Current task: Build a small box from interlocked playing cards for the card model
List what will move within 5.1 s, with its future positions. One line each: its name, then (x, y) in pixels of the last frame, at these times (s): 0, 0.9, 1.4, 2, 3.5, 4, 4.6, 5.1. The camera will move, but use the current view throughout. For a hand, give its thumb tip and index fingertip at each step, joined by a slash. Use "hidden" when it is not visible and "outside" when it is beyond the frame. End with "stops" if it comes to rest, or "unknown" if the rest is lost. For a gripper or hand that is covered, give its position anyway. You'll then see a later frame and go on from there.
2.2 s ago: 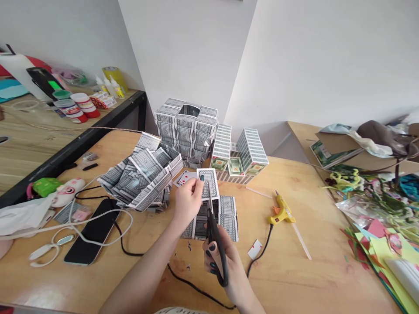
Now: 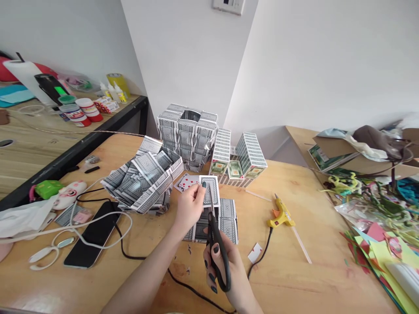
black-handled scissors: (215, 234) (219, 232) (219, 234) (219, 233) (257, 217) (257, 206) (251, 202) (254, 206)
playing card piece: (209, 191) (213, 202) (213, 203) (212, 203) (200, 198) (202, 196) (207, 203) (201, 185)
playing card piece: hidden hidden hidden hidden hidden hidden (200, 222) (236, 205)
left hand: (204, 188)/(198, 201) (208, 199)/(201, 213) (209, 199)/(201, 214) (208, 199)/(202, 214) (195, 192)/(201, 188) (204, 197)/(206, 202) (207, 206)/(208, 200) (197, 187)/(202, 172)
right hand: (212, 245)/(205, 233) (217, 241)/(208, 238) (215, 244)/(208, 235) (214, 243)/(209, 237) (252, 222)/(247, 212) (254, 214)/(259, 210) (249, 202)/(247, 200) (241, 204)/(242, 203)

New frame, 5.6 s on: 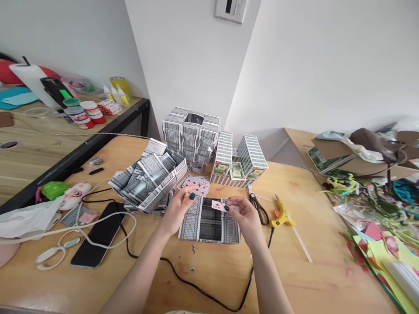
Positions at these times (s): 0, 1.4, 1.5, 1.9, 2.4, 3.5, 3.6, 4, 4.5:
playing card piece: (189, 191) (193, 202) (190, 199) (205, 195) (191, 190) (200, 192) (200, 192) (202, 193) (196, 191)
playing card piece: (220, 206) (213, 203) (213, 204) (217, 202) (214, 200) stops
left hand: (194, 196)/(198, 189) (201, 202)/(207, 197) (202, 199)/(208, 193) (215, 200)/(216, 200) (201, 196)/(203, 193) (205, 195)/(206, 195) (206, 195)/(206, 195) (207, 194)/(209, 194) (199, 192)/(201, 190)
right hand: (228, 208)/(230, 202) (215, 199)/(219, 195) (212, 203)/(216, 195) (214, 208)/(213, 191) (240, 199)/(236, 193) (234, 207)/(229, 198) (235, 208)/(229, 198) (228, 208)/(227, 196) (214, 205)/(211, 197)

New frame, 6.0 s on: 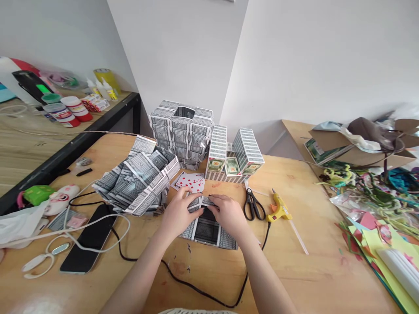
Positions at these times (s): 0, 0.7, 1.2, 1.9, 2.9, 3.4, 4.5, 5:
playing card piece: (194, 204) (195, 205) (194, 206) (193, 205) (194, 203) (201, 211) (224, 216) (225, 214)
left hand: (201, 208)/(203, 195) (200, 211)/(200, 195) (200, 209)/(199, 194) (199, 209)/(199, 194) (198, 205)/(196, 192) (194, 219)/(201, 202) (211, 200)/(217, 194) (212, 201)/(217, 192)
right hand: (210, 205)/(207, 202) (212, 205)/(209, 198) (212, 209)/(216, 193) (218, 206)/(214, 199) (230, 202)/(227, 196) (213, 225)/(210, 220) (232, 214)/(232, 225) (233, 214)/(233, 224)

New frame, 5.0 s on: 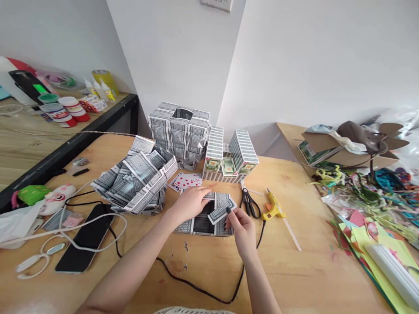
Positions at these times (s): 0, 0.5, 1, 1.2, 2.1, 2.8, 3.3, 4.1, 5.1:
playing card piece: (221, 211) (229, 202) (210, 206) (207, 209) (202, 221) stops
left hand: (209, 200)/(214, 192) (197, 200)/(205, 190) (192, 235)/(193, 199) (195, 233)/(201, 212) (193, 225)/(197, 214) (191, 226)/(196, 217) (190, 225)/(196, 218) (191, 224)/(195, 216) (197, 229)/(203, 221)
right hand: (229, 211)/(229, 221) (235, 203)/(233, 207) (215, 204)/(215, 204) (212, 208)/(211, 208) (203, 213)/(199, 216) (202, 216)/(199, 216) (202, 216)/(199, 216) (203, 213)/(199, 214) (204, 229)/(202, 220)

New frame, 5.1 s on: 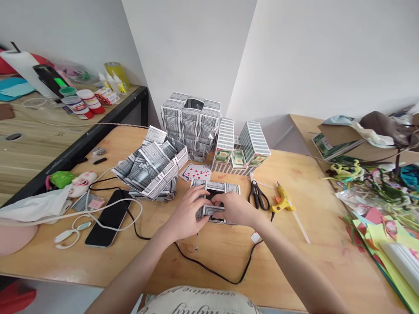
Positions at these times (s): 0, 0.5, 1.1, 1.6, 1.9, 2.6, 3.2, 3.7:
left hand: (207, 215)/(213, 208) (204, 220)/(205, 194) (200, 217)/(202, 195) (200, 217)/(203, 195) (200, 217)/(203, 196) (199, 218)/(204, 196) (209, 218)/(212, 210) (208, 219)/(213, 210)
right hand: (214, 216)/(212, 208) (217, 213)/(213, 205) (216, 211)/(213, 205) (217, 211)/(215, 205) (217, 210)/(215, 205) (216, 221)/(209, 207) (224, 221)/(218, 211) (224, 222)/(219, 212)

